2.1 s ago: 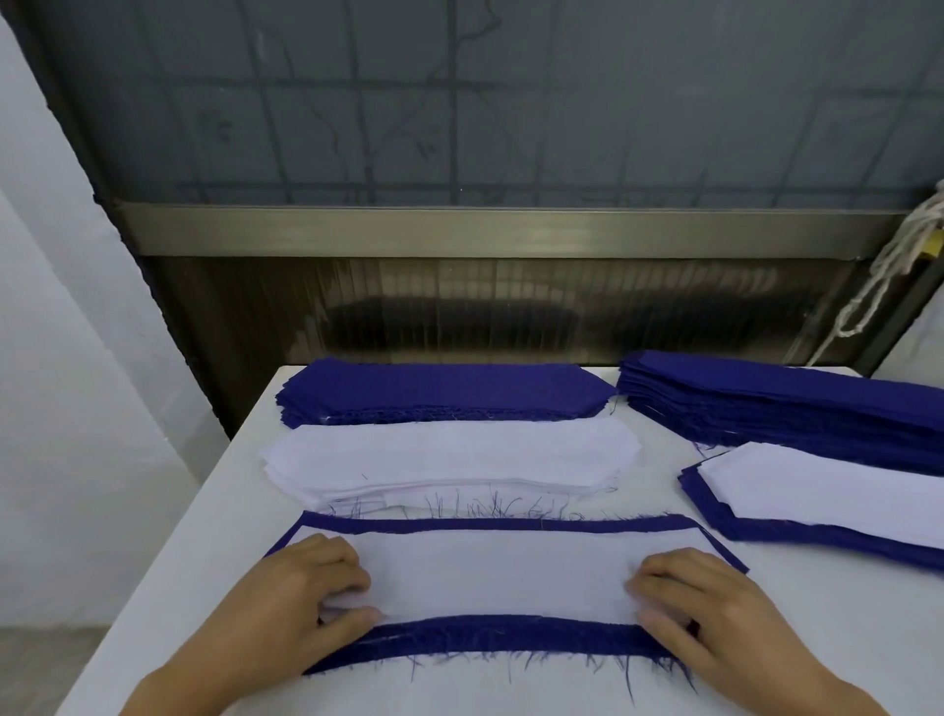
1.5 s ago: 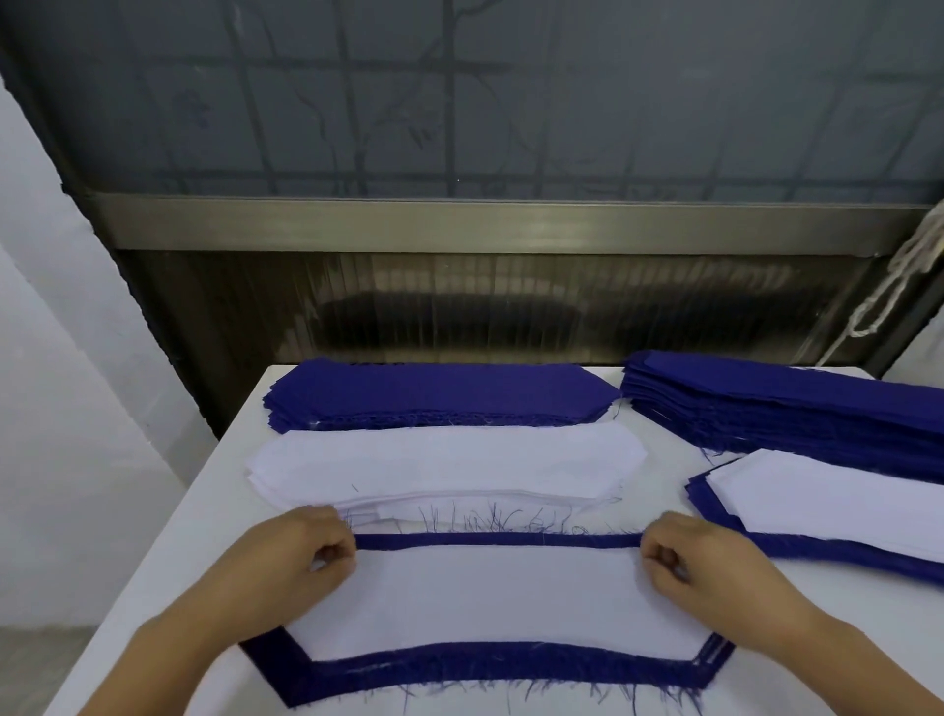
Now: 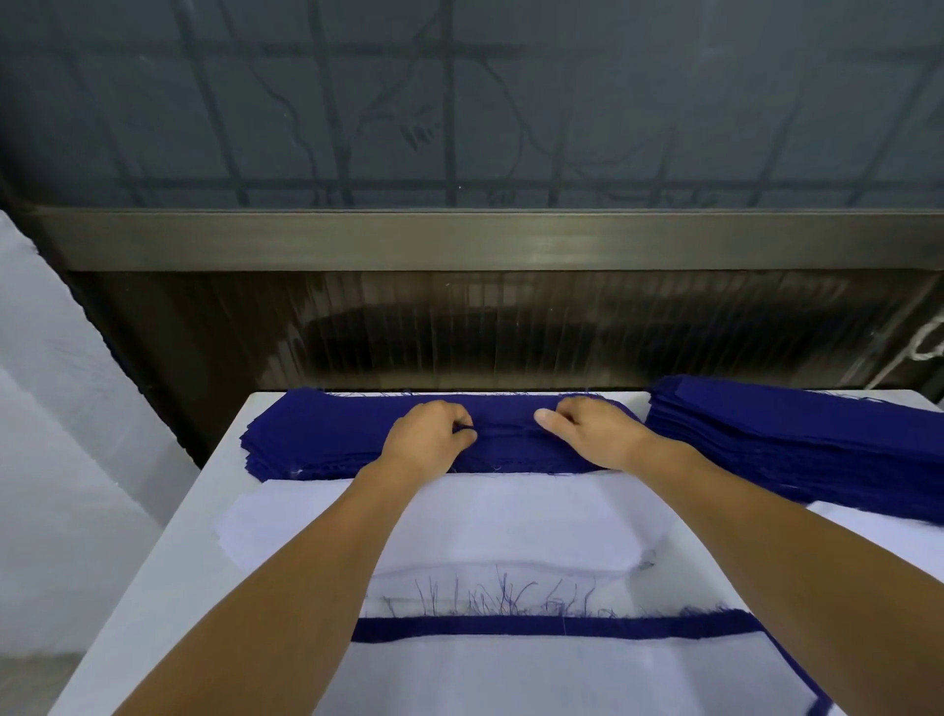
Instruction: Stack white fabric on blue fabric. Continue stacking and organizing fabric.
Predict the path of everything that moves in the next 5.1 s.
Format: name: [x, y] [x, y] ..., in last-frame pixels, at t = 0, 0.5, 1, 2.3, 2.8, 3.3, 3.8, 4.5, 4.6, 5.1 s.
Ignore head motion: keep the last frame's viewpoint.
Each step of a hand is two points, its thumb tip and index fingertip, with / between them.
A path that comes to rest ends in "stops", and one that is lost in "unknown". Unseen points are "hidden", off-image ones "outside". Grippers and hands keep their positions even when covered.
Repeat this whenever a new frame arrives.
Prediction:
blue fabric piece: [494, 428] [463, 428] [466, 467] outside outside [524, 697] stops
blue fabric piece: hidden hidden hidden [448, 440] [448, 440] [448, 440] [448, 440] [492, 433] stops
left hand: [472, 427]/[471, 422] [391, 426]/[399, 424] [346, 489]/[357, 475] outside outside [345, 669]/[334, 676] [432, 453]/[429, 437] [442, 447]/[474, 433] [458, 445]/[478, 437] [482, 426]/[483, 429]
right hand: [533, 422]/[552, 436] [557, 427]/[551, 423] [603, 501]/[588, 498] outside outside [665, 636]/[697, 651] [552, 443]/[547, 432] [544, 437]/[549, 440] [546, 435]/[548, 440] [536, 433]/[547, 437]

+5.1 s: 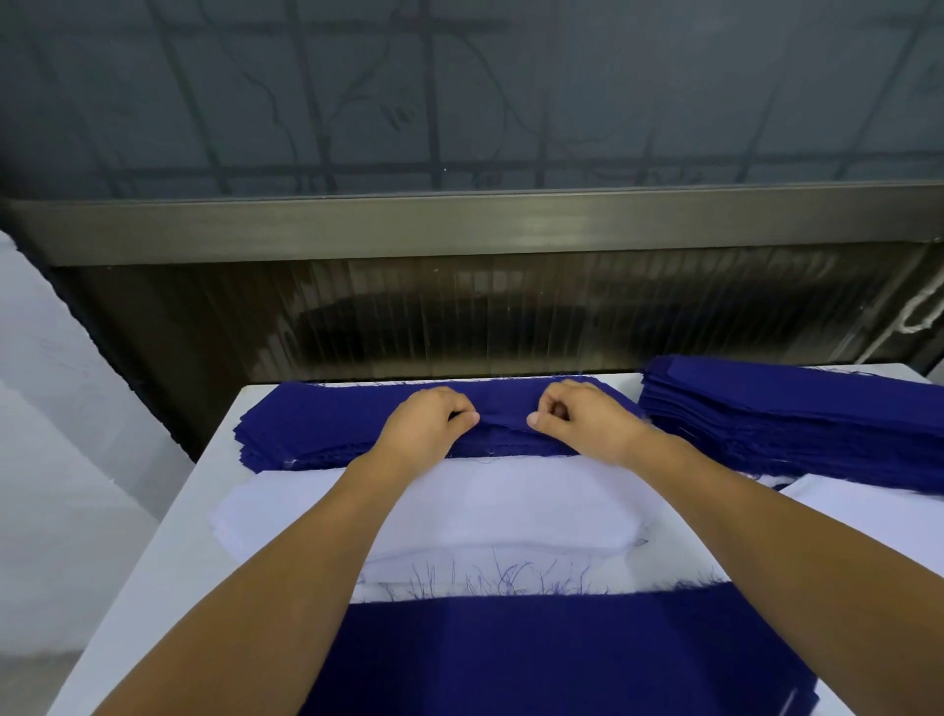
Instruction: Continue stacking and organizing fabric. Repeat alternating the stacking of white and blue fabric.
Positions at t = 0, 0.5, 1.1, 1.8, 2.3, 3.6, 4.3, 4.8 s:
blue fabric piece: [490, 415] [491, 415] [466, 414] [482, 529] [508, 660] outside outside outside
white fabric piece: [457, 503] [457, 503] [457, 503] [457, 503] [457, 503] [457, 503] [522, 498] [521, 498]
left hand: [475, 410]/[476, 414] [479, 410]/[479, 414] [414, 413]/[428, 404] [317, 515]/[338, 508] [296, 597]/[299, 598] [343, 631]/[341, 644] [526, 520]/[510, 497] [510, 501]/[504, 499]
right hand: [529, 416]/[540, 420] [529, 419]/[529, 418] [551, 415]/[539, 414] [652, 499]/[642, 507] [733, 568]/[719, 581] [685, 615]/[692, 624] [566, 477]/[571, 490] [565, 478]/[569, 497]

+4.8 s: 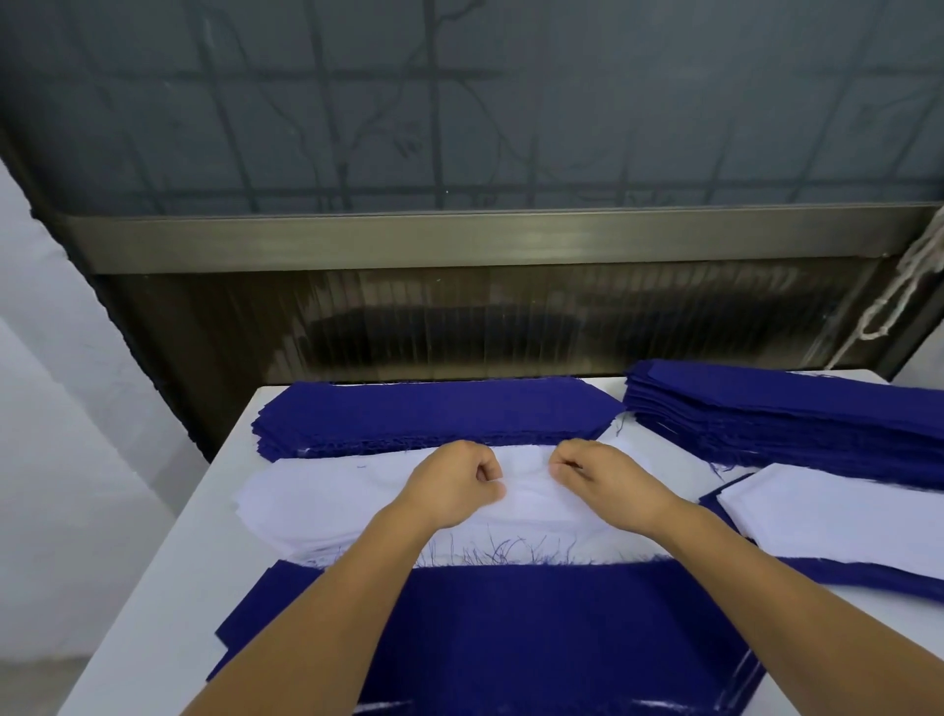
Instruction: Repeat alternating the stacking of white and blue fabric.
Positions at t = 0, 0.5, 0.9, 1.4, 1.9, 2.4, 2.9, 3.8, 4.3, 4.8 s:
white fabric piece: [513, 481] [505, 476] [452, 480] [489, 585] [493, 628] [498, 635] stops
white fabric piece: hidden hidden hidden [448, 517] [448, 517] [448, 517] [448, 517] [448, 517] [488, 485] [473, 489]
left hand: [503, 486]/[498, 483] [467, 478]/[473, 476] [323, 474]/[330, 462] [323, 619]/[334, 615] [298, 645]/[327, 628] [349, 681]/[375, 607] [386, 601]/[373, 613] [469, 492]/[464, 464] [464, 468]/[467, 461] [419, 470]/[418, 481]
right hand: [552, 464]/[556, 481] [559, 477]/[559, 474] [571, 463]/[568, 464] [668, 601]/[657, 596] [669, 653]/[653, 654] [665, 668]/[637, 638] [653, 604]/[671, 622] [538, 478]/[534, 476] [538, 452]/[550, 471] [537, 472]/[541, 451]

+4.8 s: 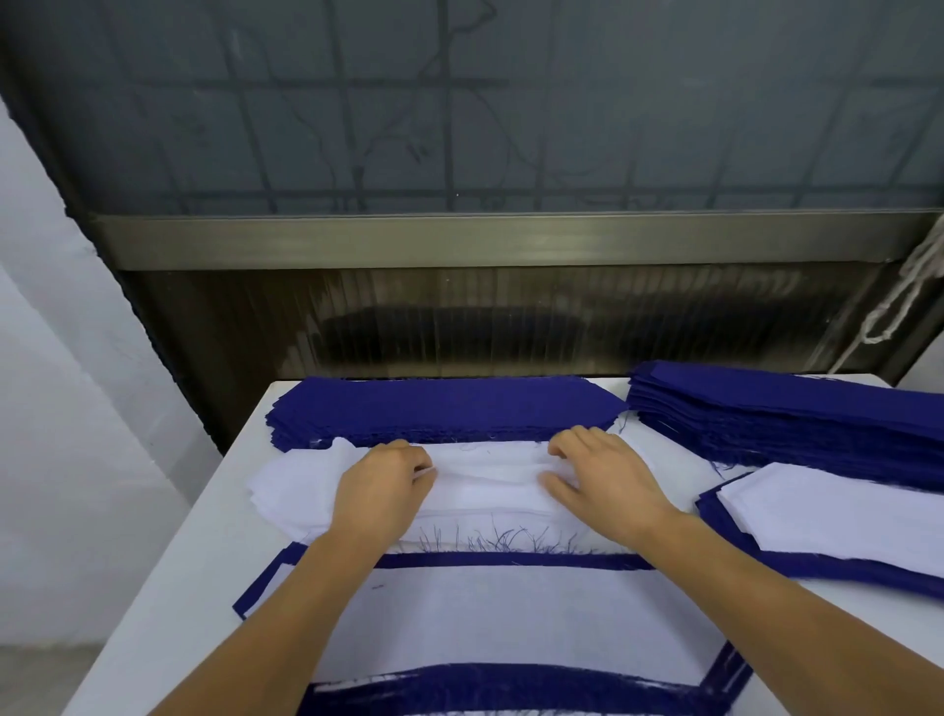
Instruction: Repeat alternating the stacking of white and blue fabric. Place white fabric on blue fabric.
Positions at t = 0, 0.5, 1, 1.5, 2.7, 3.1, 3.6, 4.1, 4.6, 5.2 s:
white fabric piece: [479, 472] [469, 480] [500, 543] [503, 565] [521, 602] stops
blue fabric piece: [447, 406] [447, 406] [447, 406] [447, 406] [447, 406] [447, 406] [497, 402] [497, 401] [499, 401] [472, 407]
left hand: [427, 462]/[426, 473] [404, 473]/[413, 460] [332, 544]/[360, 534] [311, 589]/[334, 578] [393, 537]/[398, 537] [472, 413]/[476, 403] [499, 416]/[487, 402] [483, 405]/[479, 405] [501, 410]/[483, 412] [387, 410]/[389, 412]
right hand: [541, 465]/[545, 446] [557, 463]/[549, 461] [654, 546]/[646, 555] [702, 574]/[680, 573] [629, 518]/[626, 519] [549, 412]/[549, 403] [544, 399]/[552, 415] [523, 398]/[535, 407] [532, 391]/[527, 398] [562, 407]/[553, 404]

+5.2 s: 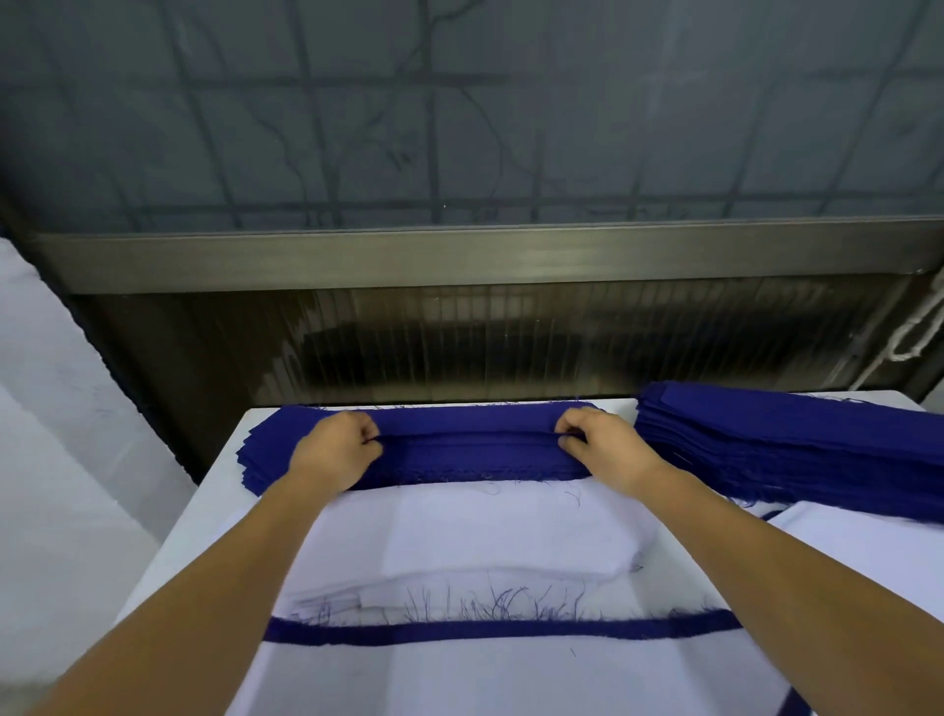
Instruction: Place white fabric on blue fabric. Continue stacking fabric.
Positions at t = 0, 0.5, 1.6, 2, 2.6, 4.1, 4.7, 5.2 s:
blue fabric piece: [465, 438] [484, 525] [502, 684] stops
blue fabric piece: hidden [437, 463] [437, 463] [437, 463] [437, 463] [452, 434] [502, 664] [498, 668]
left hand: [371, 443]/[374, 446] [326, 522]/[341, 511] outside [290, 711]/outside [437, 467]/[445, 453] [343, 441]/[349, 432] [333, 628]/[347, 631] [287, 707]/[316, 686]
right hand: [564, 437]/[554, 433] [644, 539]/[640, 547] outside outside [569, 469]/[561, 457] [562, 430]/[555, 429] [685, 641]/[680, 655] [722, 674]/[694, 659]

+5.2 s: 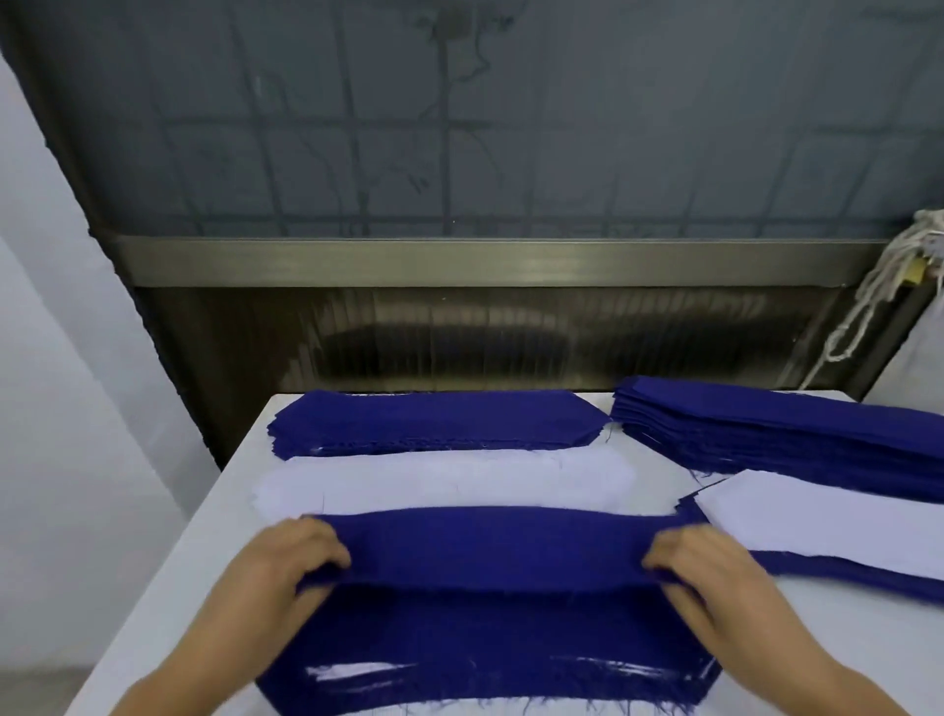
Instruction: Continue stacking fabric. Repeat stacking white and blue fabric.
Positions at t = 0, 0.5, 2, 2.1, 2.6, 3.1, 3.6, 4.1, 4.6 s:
blue fabric piece: [494, 549] [494, 607] [502, 624] stops
white fabric piece: [443, 480] [443, 480] [505, 480] [505, 478] [504, 476] [474, 478] [455, 479] [499, 606] [499, 616]
left hand: [323, 608]/[349, 583] [330, 704]/[348, 667] [509, 491]/[488, 481] [513, 492]/[488, 483] [486, 466]/[469, 486] [395, 479]/[401, 479] [345, 474]/[351, 475] [347, 665]/[371, 643] [370, 640]/[369, 644]
right hand: [669, 582]/[647, 568] [648, 623]/[645, 641] [548, 467]/[562, 484] [546, 464]/[569, 480] [527, 477]/[544, 471] [565, 471]/[555, 454] [573, 462]/[563, 461] [681, 611]/[652, 621] [659, 665]/[648, 644]

